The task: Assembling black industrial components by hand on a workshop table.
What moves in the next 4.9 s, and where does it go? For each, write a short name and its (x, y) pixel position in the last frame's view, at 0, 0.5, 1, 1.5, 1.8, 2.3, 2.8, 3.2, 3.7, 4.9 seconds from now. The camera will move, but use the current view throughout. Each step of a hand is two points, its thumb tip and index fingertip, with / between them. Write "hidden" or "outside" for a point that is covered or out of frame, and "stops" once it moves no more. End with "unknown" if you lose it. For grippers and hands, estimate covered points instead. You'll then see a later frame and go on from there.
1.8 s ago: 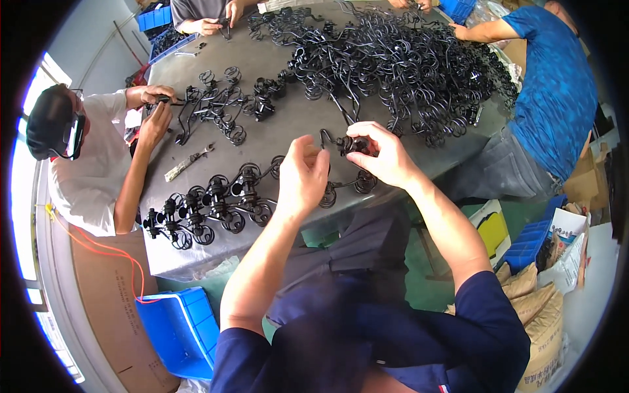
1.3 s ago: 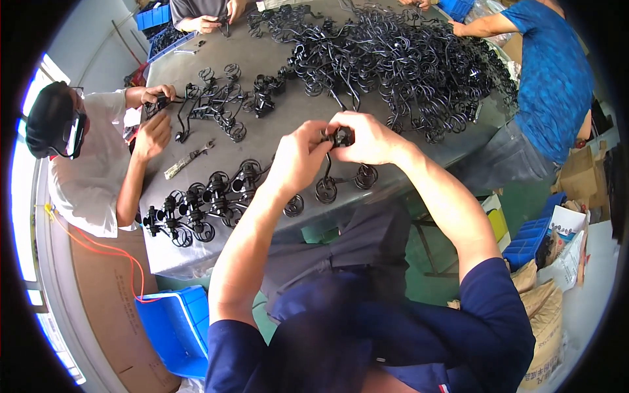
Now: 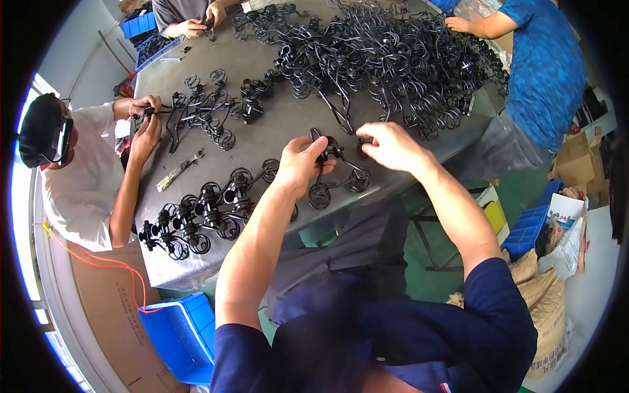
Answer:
black wire saddle frame with coil springs: (332, 171) (334, 171) (333, 170) (332, 170) (332, 170) (335, 168) (337, 169) (356, 177) (356, 188) (358, 188)
black saddle clamp: (328, 150) (329, 150) (330, 149) (330, 149) (330, 148) (333, 148) (335, 148) (346, 157) (346, 172) (347, 175)
left hand: (325, 139)/(315, 140) (325, 144)/(316, 142) (321, 143)/(318, 141) (326, 139)/(318, 139) (328, 134)/(327, 138) (335, 135)/(328, 137) (338, 141)/(330, 139) (344, 153)/(341, 141) (336, 165)/(345, 156) (342, 166)/(347, 156)
right hand: (368, 146)/(362, 129) (365, 142)/(367, 141) (346, 145)/(346, 140) (343, 156)/(341, 142) (364, 135)/(360, 124) (361, 157)/(362, 146) (355, 144)/(355, 135) (362, 162)/(359, 153) (360, 172)/(357, 164) (361, 171)/(357, 165)

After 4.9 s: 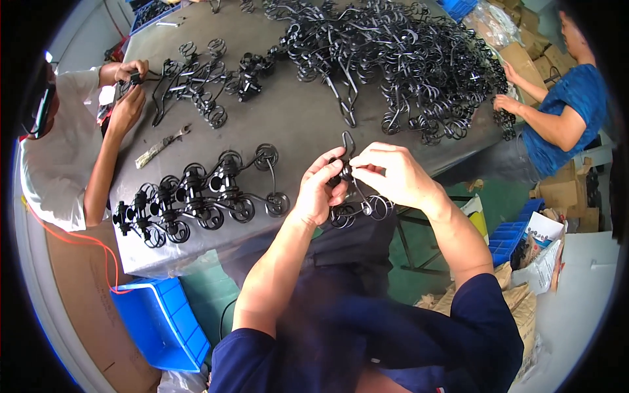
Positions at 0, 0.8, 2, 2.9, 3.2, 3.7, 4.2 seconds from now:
black wire saddle frame with coil springs: (353, 187) (355, 188) (335, 171) (335, 170) (335, 170) (340, 160) (342, 164)
black saddle clamp: (343, 172) (346, 172) (335, 148) (335, 148) (336, 149) (338, 145) (342, 159)
left hand: (338, 162)/(343, 151) (336, 165)/(342, 154) (307, 141)/(300, 143) (321, 137)/(321, 143) (323, 133)/(323, 135) (335, 142)/(321, 130) (344, 162)/(325, 132)
right hand: (360, 170)/(357, 163) (354, 166)/(364, 175) (358, 139)/(350, 150) (348, 147)/(347, 153) (348, 146)/(347, 153) (348, 148)/(349, 159) (350, 162)/(356, 169)

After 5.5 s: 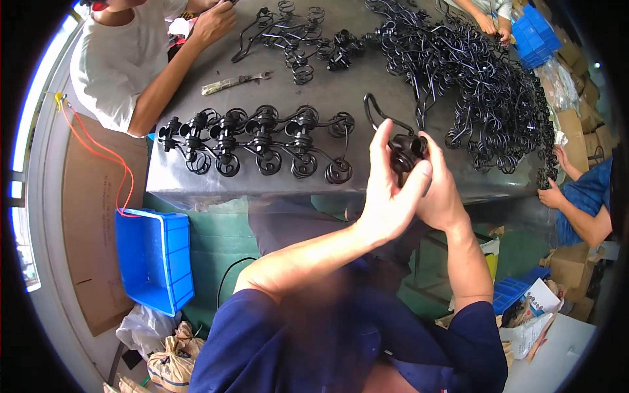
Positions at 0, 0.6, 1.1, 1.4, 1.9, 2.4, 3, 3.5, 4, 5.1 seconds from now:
black wire saddle frame with coil springs: (398, 145) (371, 149) (356, 145) stops
black saddle clamp: (411, 148) (359, 141) (341, 137) stops
black wire saddle frame with coil springs: hidden hidden (422, 84) (418, 78) (418, 100) (419, 101) (415, 107) stops
tangled bunch of black spring frames: hidden hidden hidden hidden hidden hidden (408, 63) (396, 64) (392, 62) (392, 60)
left hand: (425, 170)/(386, 123) (370, 199)/(339, 153) (353, 196)/(340, 159) (350, 197)/(343, 164) (348, 196)/(351, 170) (350, 179)/(356, 158) (409, 63)/(409, 47) (412, 53)/(399, 46) (409, 40)/(394, 39) (393, 69)/(385, 41)
right hand: (401, 182)/(421, 136) (371, 159)/(365, 113) (377, 131)/(379, 86) (413, 105)/(432, 83) (414, 126)/(431, 103) (414, 124)/(431, 113) (408, 132)/(424, 119) (407, 134)/(423, 123) (405, 134)/(421, 122) (408, 133)/(426, 115)

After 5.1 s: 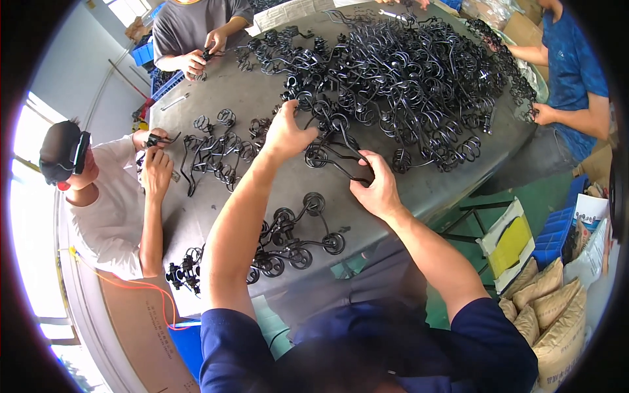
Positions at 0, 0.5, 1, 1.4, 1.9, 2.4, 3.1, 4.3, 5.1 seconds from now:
black wire saddle frame with coil springs: (342, 155) (341, 158) (341, 158) (343, 159) (342, 162) (340, 166) (340, 167) (344, 155) (345, 173)
tangled bunch of black spring frames: (308, 118) (307, 119) (306, 130) (306, 132) (302, 133) (301, 132) (303, 127) (286, 112) (249, 108)
left hand: (311, 128)/(292, 102) (298, 123)/(286, 101) (291, 124)/(288, 103) (289, 126)/(288, 121) (287, 120)/(288, 115) (282, 120)/(280, 104) (284, 117)/(283, 98) (265, 105)/(262, 81) (222, 113)/(218, 79)
right hand: (356, 180)/(362, 154) (358, 178)/(365, 153) (359, 178)/(365, 154) (361, 178)/(366, 155) (361, 182)/(365, 157) (359, 186)/(364, 161) (360, 190)/(365, 164) (365, 185)/(365, 173) (368, 206)/(380, 182)

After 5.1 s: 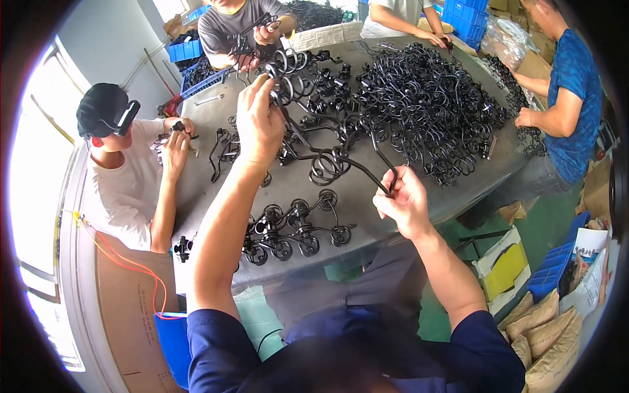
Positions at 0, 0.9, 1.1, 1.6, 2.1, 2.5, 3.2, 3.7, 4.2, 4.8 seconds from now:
black wire saddle frame with coil springs: (360, 165) (373, 191) (379, 194) (383, 191) (393, 182) (396, 175) (392, 183) (380, 180) (380, 169) (362, 174)
tangled bunch of black spring frames: (292, 106) (294, 132) (298, 136) (299, 142) (300, 140) (301, 142) (298, 140) (293, 131) (299, 132) (311, 144)
left hand: (269, 107)/(272, 79) (267, 116)/(269, 95) (271, 121)/(276, 101) (277, 124)/(283, 106) (279, 121)/(284, 104) (282, 124)/(287, 101) (274, 120)/(280, 98) (262, 118)/(269, 96) (274, 124)/(281, 101) (285, 133)/(300, 113)
right hand: (375, 197)/(387, 180) (400, 217)/(398, 186) (410, 213)/(396, 180) (410, 212)/(392, 184) (410, 204)/(385, 186) (412, 195)/(382, 188) (410, 198)/(384, 190) (402, 197)/(381, 192) (399, 187)/(377, 191) (396, 185)/(371, 197)

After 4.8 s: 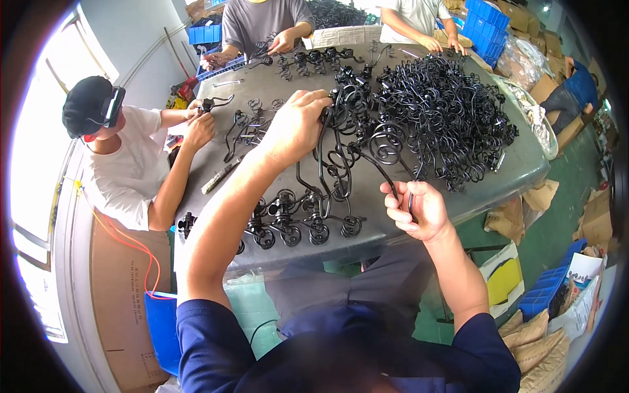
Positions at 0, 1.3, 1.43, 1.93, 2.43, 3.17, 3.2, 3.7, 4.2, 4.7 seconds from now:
black wire saddle frame with coil springs: (381, 167) (392, 171) (404, 163) (412, 187) (418, 185) (388, 172) (388, 172) (377, 161) (371, 158) (371, 158)
tangled bunch of black spring frames: (335, 133) (336, 124) (327, 129) (342, 149) (333, 154) (309, 146) (309, 145) (306, 152) (305, 143) (305, 126)
left hand: (311, 118)/(328, 102) (309, 110)/(323, 94) (305, 109)/(314, 96) (333, 129)/(333, 126) (328, 137)/(324, 135) (296, 116)/(295, 114) (296, 118)/(294, 117) (290, 128)/(286, 132) (287, 125)/(283, 126) (267, 104)/(263, 103)
right hand: (412, 182)/(387, 190) (389, 203)/(384, 198) (403, 196)/(405, 181) (424, 213)/(432, 189) (431, 197)/(418, 184) (404, 178)/(394, 172) (403, 175)/(394, 169) (380, 152)/(371, 145) (334, 154)/(334, 152) (337, 130)/(332, 128)

